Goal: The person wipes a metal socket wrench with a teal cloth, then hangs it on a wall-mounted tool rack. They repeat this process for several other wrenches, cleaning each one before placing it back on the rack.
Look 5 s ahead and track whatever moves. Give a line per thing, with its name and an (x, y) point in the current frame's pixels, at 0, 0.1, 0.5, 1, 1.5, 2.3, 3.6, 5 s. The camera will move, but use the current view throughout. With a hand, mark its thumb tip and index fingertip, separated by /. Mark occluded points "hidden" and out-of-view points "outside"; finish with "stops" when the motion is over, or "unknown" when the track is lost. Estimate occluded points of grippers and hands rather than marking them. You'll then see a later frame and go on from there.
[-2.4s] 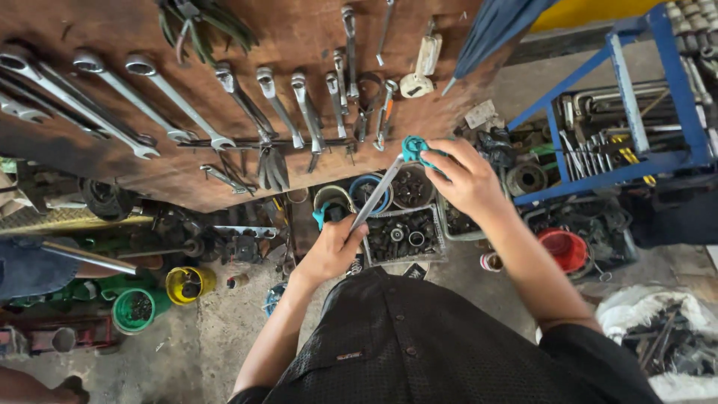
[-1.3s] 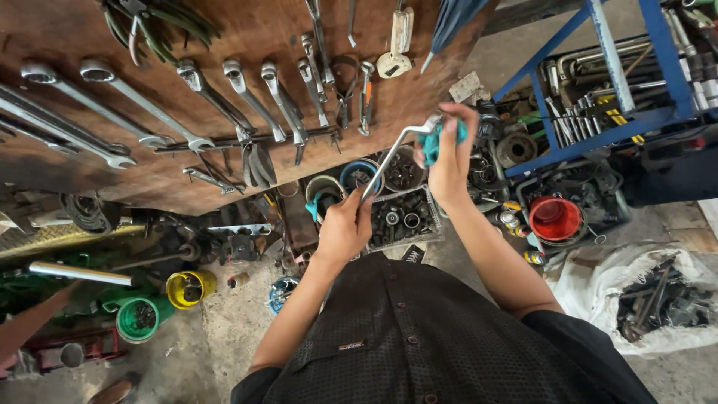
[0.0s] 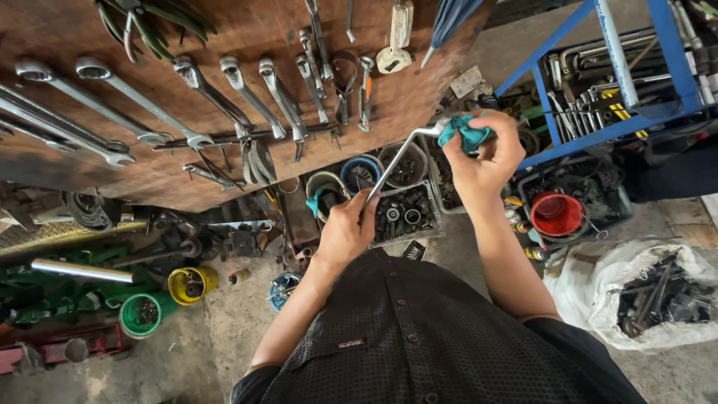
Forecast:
silver offset ring wrench: (385, 177) (386, 178) (385, 177) (376, 171) (373, 170) (399, 188) (325, 128) (332, 160)
teal cloth: (464, 134) (459, 134) (459, 135) (448, 129) (443, 129) (512, 110) (433, 173) (434, 176)
left hand: (375, 202)/(376, 191) (377, 205)/(378, 192) (375, 206)/(375, 194) (367, 205)/(366, 203) (362, 205)/(359, 196) (381, 218)/(374, 224) (361, 134)/(360, 121) (355, 163)/(364, 165)
right hand: (452, 132)/(474, 121) (456, 135)/(465, 123) (451, 135)/(461, 128) (430, 139)/(437, 127) (440, 138)/(433, 121) (498, 101)/(510, 108) (434, 152)/(430, 156) (435, 187)/(437, 170)

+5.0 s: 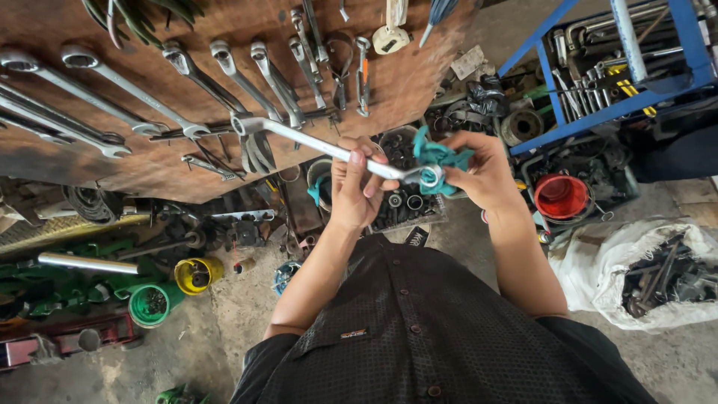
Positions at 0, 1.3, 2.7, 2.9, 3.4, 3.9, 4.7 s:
silver offset ring wrench: (332, 149) (347, 152) (345, 163) (352, 178) (381, 191) (392, 206) (398, 252)
teal cloth: (438, 164) (429, 163) (436, 183) (436, 187) (468, 144) (433, 210) (419, 237)
left hand: (355, 152)/(365, 154) (346, 148)/(360, 152) (373, 185)/(357, 190) (394, 193)/(360, 154) (394, 199)/(389, 186) (400, 210)/(397, 215) (386, 241)/(361, 235)
right hand: (439, 176)/(440, 158) (436, 179)/(433, 160) (430, 178)/(427, 190) (427, 185)/(426, 197) (486, 156)/(478, 145) (448, 215)/(437, 207) (425, 255)/(399, 248)

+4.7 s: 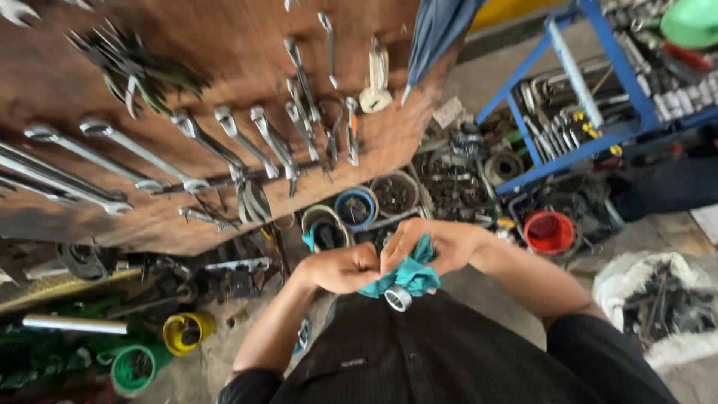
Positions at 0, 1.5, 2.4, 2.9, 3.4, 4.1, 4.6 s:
silver offset ring wrench: (393, 292) (386, 187) (338, 191) (332, 209) (321, 172) (344, 188) (457, 99)
teal cloth: (408, 273) (377, 155) (327, 135) (343, 138) (344, 217) (381, 217) (458, 157)
left hand: (381, 281)/(358, 278) (375, 192)/(381, 224) (300, 203)/(334, 232) (336, 235)/(333, 245) (304, 211)/(307, 196) (316, 164)/(306, 151) (342, 212)/(342, 202)
right hand: (415, 289)/(391, 285) (370, 141)/(357, 144) (309, 147)/(330, 167) (313, 136)/(325, 156) (329, 222)/(343, 238) (366, 220)/(368, 229) (450, 145)/(447, 166)

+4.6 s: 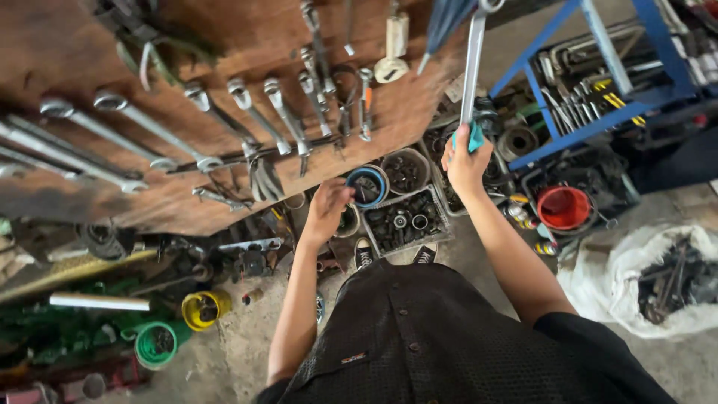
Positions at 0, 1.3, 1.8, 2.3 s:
silver offset ring wrench: (472, 73) (257, 66) (323, 144) (338, 157)
teal cloth: (470, 137) (298, 124) (355, 184) (367, 194)
left hand: (345, 194)/(344, 183) (275, 234)/(275, 228) (308, 219)/(308, 213) (332, 198)/(330, 190)
right hand: (462, 125)/(457, 146) (280, 119)/(293, 139) (341, 180)/(349, 198) (355, 192)/(361, 207)

